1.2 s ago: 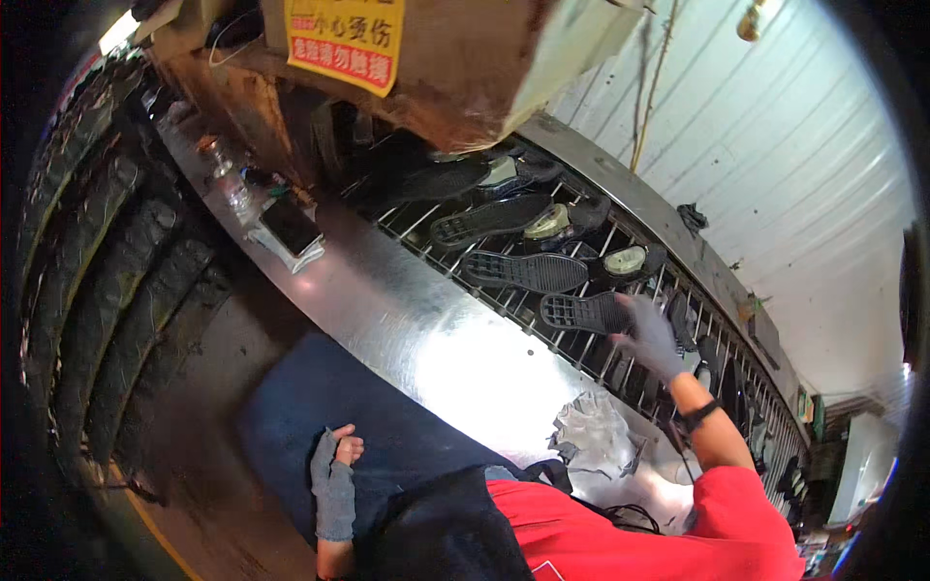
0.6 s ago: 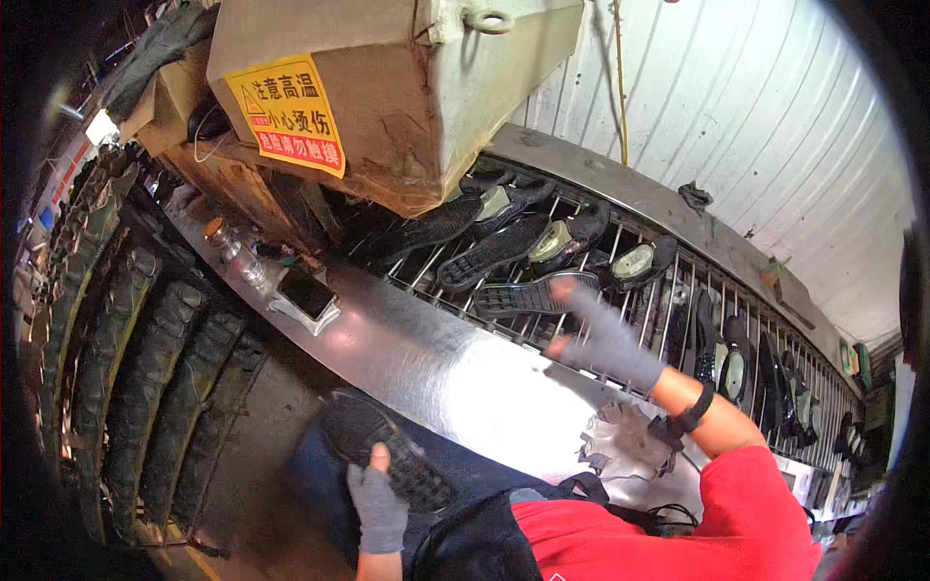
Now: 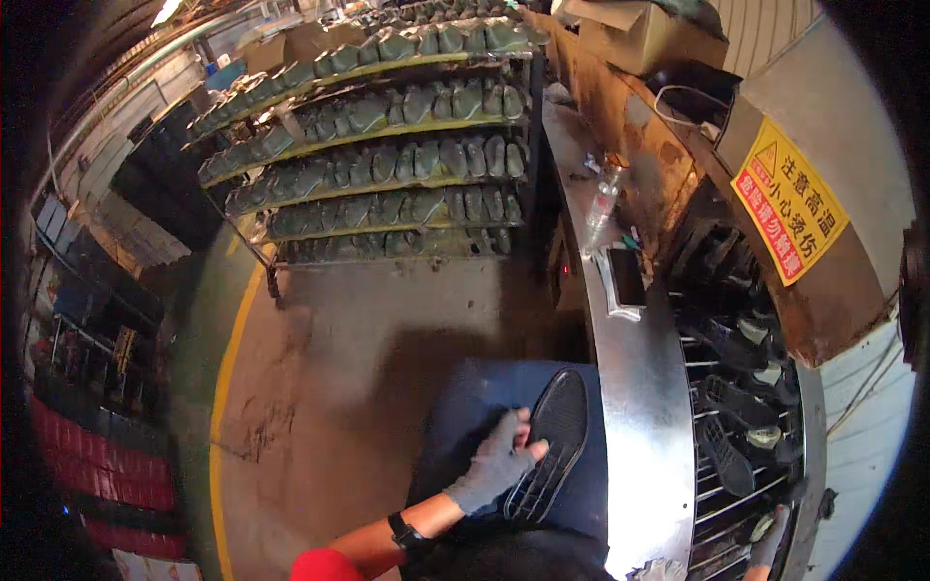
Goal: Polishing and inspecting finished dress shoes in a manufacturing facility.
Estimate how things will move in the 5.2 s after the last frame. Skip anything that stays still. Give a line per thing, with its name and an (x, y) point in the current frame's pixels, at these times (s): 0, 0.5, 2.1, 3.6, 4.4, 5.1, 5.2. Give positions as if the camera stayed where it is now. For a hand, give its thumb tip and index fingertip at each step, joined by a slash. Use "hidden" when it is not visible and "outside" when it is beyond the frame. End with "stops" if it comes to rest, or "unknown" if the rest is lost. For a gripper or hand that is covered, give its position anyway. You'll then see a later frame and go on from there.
black rubber shoe sole: (549, 443) (536, 472) (537, 419) (552, 454) (533, 535) (517, 521) (527, 495)
glossy black shoe upper on a green last: (700, 542) (585, 478) (565, 468) (583, 472) (568, 548) (567, 487) (579, 412)
left hand: (540, 444)/(528, 418) (566, 397)/(574, 370) (572, 478)/(579, 382) (569, 479)/(558, 440) (551, 473)/(548, 498) (527, 401)/(538, 399) (528, 366)/(561, 383)
right hand: (783, 505)/(775, 502) (601, 484)/(585, 445) (601, 459)/(551, 454) (553, 509)/(577, 446) outside/(570, 508) (588, 491)/(555, 454) (509, 573)/(518, 504)

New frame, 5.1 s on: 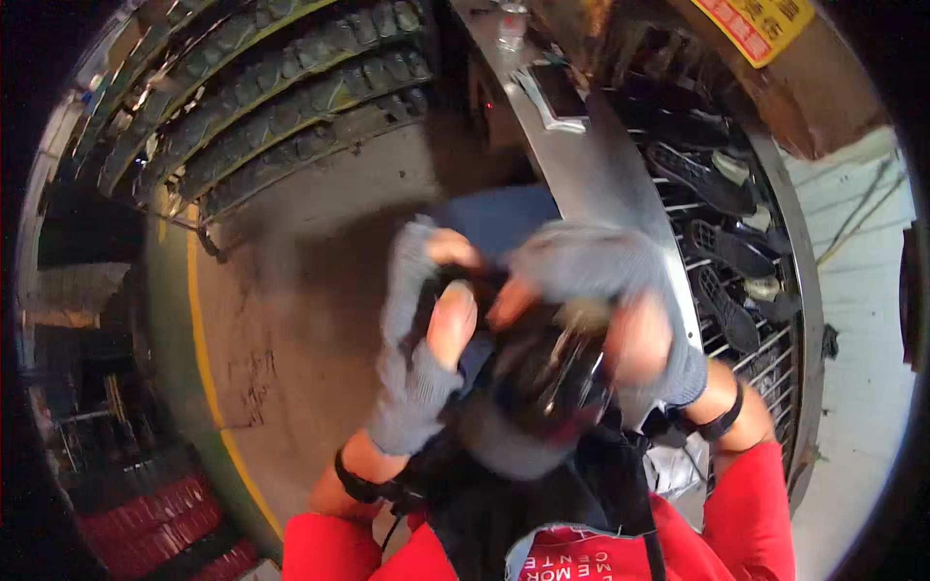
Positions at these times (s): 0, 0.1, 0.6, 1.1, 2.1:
black rubber shoe sole: (494, 428) (501, 387) (521, 224) (512, 221) (484, 255)
glossy black shoe upper on a green last: (552, 370) (542, 252) (495, 306) (518, 317) (524, 254)
left hand: (472, 250)/(491, 246) (467, 205)/(520, 221) (423, 266)/(491, 246) (491, 313)/(473, 261) (490, 241)/(467, 209)
right hand: (584, 376)/(526, 321) (501, 501)/(495, 398) (519, 317)/(565, 223) (517, 317)/(528, 207) (537, 254)/(510, 247)

